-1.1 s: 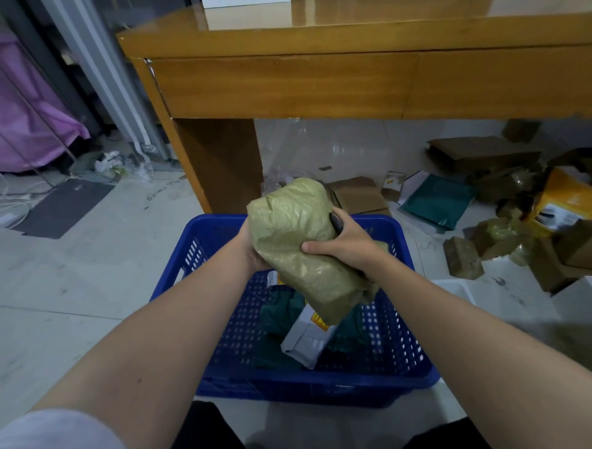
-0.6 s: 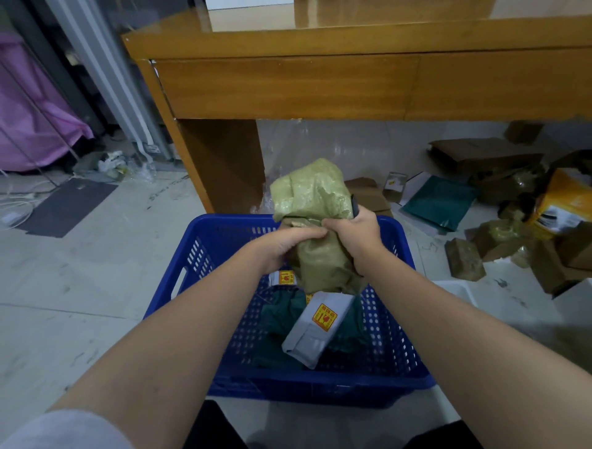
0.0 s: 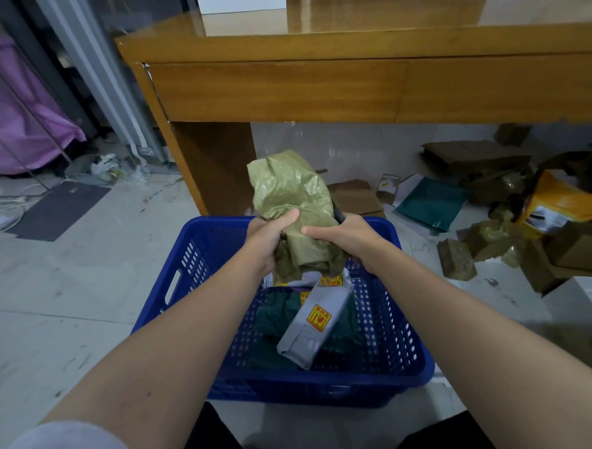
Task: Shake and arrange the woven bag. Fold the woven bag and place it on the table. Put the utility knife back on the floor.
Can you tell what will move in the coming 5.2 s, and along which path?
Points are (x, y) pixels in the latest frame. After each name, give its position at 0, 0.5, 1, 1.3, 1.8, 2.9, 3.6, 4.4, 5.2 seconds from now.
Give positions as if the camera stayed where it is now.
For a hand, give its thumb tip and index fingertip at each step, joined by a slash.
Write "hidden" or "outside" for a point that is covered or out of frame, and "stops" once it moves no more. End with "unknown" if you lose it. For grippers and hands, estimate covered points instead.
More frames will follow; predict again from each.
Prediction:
green woven bag: (294, 213) (297, 212) (313, 186) (321, 123) outside outside outside outside outside
dark utility knife: (339, 215) (348, 207) (370, 180) (391, 97) outside outside outside outside (475, 74)
left hand: (299, 213)/(298, 215) (302, 207)/(302, 213) (317, 172)/(303, 185) (319, 104)/(308, 124) outside outside (337, 0)/outside outside (426, 88)/(414, 79)
right hand: (297, 229)/(312, 221) (314, 235)/(328, 227) (331, 192)/(346, 195) (342, 113)/(363, 125) outside outside outside outside (498, 84)/(469, 85)

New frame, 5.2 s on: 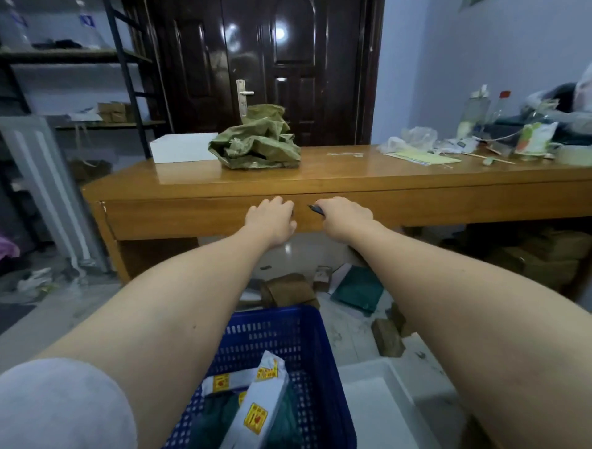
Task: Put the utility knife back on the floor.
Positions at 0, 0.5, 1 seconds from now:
dark utility knife: (317, 210) (371, 275) (369, 334)
left hand: (295, 217)/(290, 211) (363, 296)/(358, 280) (368, 338)/(367, 333)
right hand: (329, 216)/(318, 215) (381, 284)/(376, 281) (379, 339)/(374, 337)

